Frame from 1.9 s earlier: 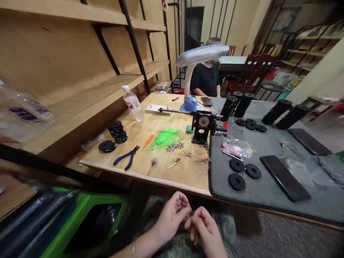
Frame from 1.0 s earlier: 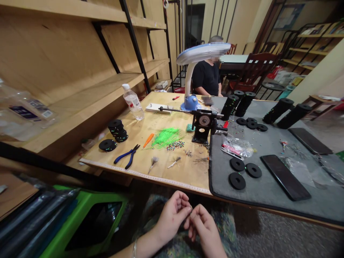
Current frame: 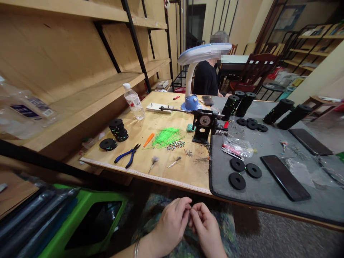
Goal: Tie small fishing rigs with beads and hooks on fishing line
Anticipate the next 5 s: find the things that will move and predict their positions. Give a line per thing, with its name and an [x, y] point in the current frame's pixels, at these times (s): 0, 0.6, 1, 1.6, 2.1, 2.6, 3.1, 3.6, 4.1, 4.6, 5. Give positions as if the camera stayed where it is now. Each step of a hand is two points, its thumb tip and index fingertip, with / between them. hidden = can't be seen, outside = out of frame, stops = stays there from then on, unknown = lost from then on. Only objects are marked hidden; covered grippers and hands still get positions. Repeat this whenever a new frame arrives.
white-stemmed bundle of gray line stoppers: [175, 161] [175, 161] [175, 161] [175, 161] [175, 161] [175, 161] [175, 161] [178, 161] [188, 204] [189, 215] [189, 213]
left hand: [187, 212]/[194, 205] [192, 202]/[189, 210] [193, 205]/[186, 211] [168, 190]/[162, 197] [194, 215]/[191, 227] [183, 206]/[184, 213] [175, 166]/[176, 165] [177, 163]/[180, 158] [192, 206]/[192, 203] [197, 215]/[191, 215] [195, 213]/[191, 214]
right hand: [191, 207]/[190, 214] [190, 214]/[189, 220] [196, 218]/[194, 226] [212, 212]/[209, 215] [205, 220]/[200, 204] [185, 215]/[185, 221] [210, 203]/[209, 210] [208, 203]/[207, 211] [201, 206]/[201, 214] [194, 210]/[194, 217] [194, 210]/[194, 218]

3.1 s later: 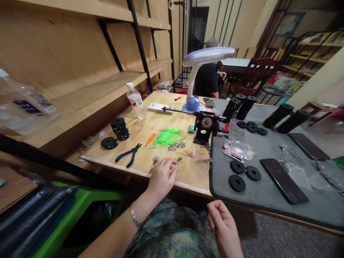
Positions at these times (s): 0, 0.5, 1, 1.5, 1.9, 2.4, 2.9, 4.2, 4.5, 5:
white-stemmed bundle of gray line stoppers: [179, 160] [180, 161] [190, 205] [191, 215] [190, 214] [188, 215] [189, 214] [188, 211] [188, 213] [189, 215]
thin clear fishing line: hidden hidden hidden [194, 214] [194, 212] [193, 217] [191, 220] [191, 219] [191, 218] [194, 216]
left hand: [177, 167]/[177, 165] [178, 164]/[182, 159] [193, 207]/[193, 204] [198, 216]/[192, 216] [196, 214]/[192, 215] [193, 211]/[189, 212] [194, 216]/[190, 215] [193, 218]/[191, 215] [190, 218]/[190, 217] [191, 220]/[191, 221]
right hand: [211, 204]/[209, 211] [209, 204]/[207, 212] [202, 207]/[201, 215] [196, 211]/[194, 218] [195, 211]/[194, 219] [195, 214]/[196, 223] [190, 218]/[195, 228] [191, 218]/[194, 227] [191, 215]/[195, 225] [195, 210]/[196, 217]

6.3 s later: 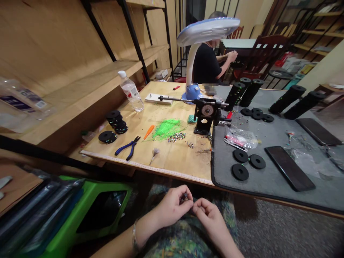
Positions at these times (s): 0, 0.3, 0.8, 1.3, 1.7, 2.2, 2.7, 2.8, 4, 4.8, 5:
white-stemmed bundle of gray line stoppers: [185, 199] [184, 197] [179, 162] [176, 152] stops
bundle of orange line stoppers: [204, 151] [204, 151] [204, 151] [204, 151] [204, 151] [204, 151] hidden hidden [193, 196] stops
thin clear fishing line: [193, 206] [196, 204] [198, 202] [200, 200] [203, 198] [206, 195] hidden hidden [201, 200] stops
left hand: [193, 202]/[192, 204] [189, 197]/[190, 200] [180, 164]/[183, 157] [199, 200]/[202, 200] [196, 198]/[193, 203] [204, 192]/[202, 195] [213, 151]/[211, 149] [210, 154]/[210, 151] [200, 201]/[195, 204] [199, 198]/[194, 201] [199, 196]/[194, 200]
right hand: [192, 206]/[196, 212] [196, 211]/[200, 216] [204, 202]/[204, 210] [201, 202]/[201, 208] [197, 203]/[193, 193] [206, 197]/[206, 203] [221, 197]/[219, 202] [222, 198]/[219, 203] [203, 197]/[201, 204] stops

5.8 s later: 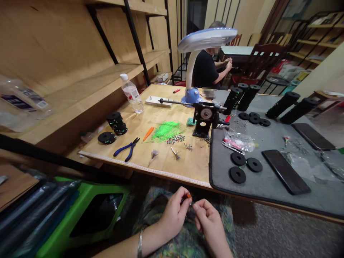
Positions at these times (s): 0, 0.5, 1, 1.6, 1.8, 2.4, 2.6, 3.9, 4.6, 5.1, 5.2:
bundle of orange line stoppers: [189, 197] [190, 198] [191, 199] [192, 202] [190, 201] [190, 200] [191, 200] [195, 206] [193, 208] [189, 205] [188, 206]
thin clear fishing line: [193, 205] [194, 205] [195, 204] [197, 204] [197, 202] [195, 206] [195, 206] [200, 205] [201, 208] [198, 207] [196, 207]
left hand: [190, 198]/[190, 201] [191, 199]/[191, 202] [192, 202]/[192, 206] [193, 205]/[192, 208] [192, 203]/[191, 206] [192, 202]/[191, 205] [192, 202]/[191, 206] [195, 208]/[195, 212] [195, 214]/[195, 212] [196, 210]/[198, 211] [196, 208]/[199, 211]
right hand: [194, 203]/[194, 212] [194, 202]/[194, 211] [197, 202]/[196, 207] [200, 200]/[198, 204] [200, 201]/[198, 205] [195, 206]/[194, 210] [195, 205]/[194, 210] [203, 199]/[201, 205] [204, 201]/[203, 207] [199, 202]/[198, 207] [198, 203]/[196, 206]

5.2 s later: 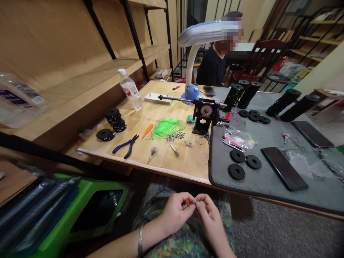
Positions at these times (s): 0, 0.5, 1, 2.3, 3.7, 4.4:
bundle of orange line stoppers: [188, 202] [189, 193] [180, 181] [201, 160] stops
thin clear fishing line: [196, 203] [195, 207] hidden hidden [193, 194] [188, 194]
left hand: [196, 204]/[198, 207] [188, 192]/[193, 195] [178, 178]/[184, 181] [196, 158]/[202, 156] [194, 190]/[190, 197] [188, 189]/[186, 196]
right hand: [197, 200]/[195, 202] [193, 208]/[197, 214] [198, 205]/[201, 212] [210, 196]/[207, 203] [192, 195]/[190, 197] [187, 195]/[185, 190]

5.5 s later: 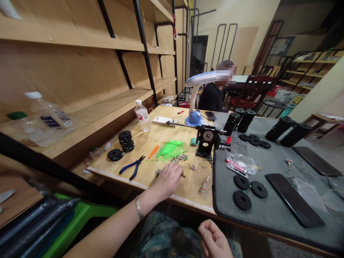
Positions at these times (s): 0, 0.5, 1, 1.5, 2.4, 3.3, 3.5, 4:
white-stemmed bundle of gray line stoppers: [182, 174] [189, 235] [191, 233] [192, 231] [191, 235] [192, 239] stops
left hand: [179, 175]/[182, 177] [195, 227]/[189, 229] [194, 235]/[189, 238] [196, 236]/[191, 236] [197, 229]/[191, 232] [199, 231]/[193, 235] [199, 231]/[193, 235] [202, 235]/[194, 240]
right hand: [200, 225]/[200, 235] [201, 226]/[201, 237] [194, 231]/[194, 239] [195, 228]/[197, 237] [195, 229]/[195, 236] [197, 230]/[197, 240] [198, 229]/[198, 239] [197, 229]/[196, 237]

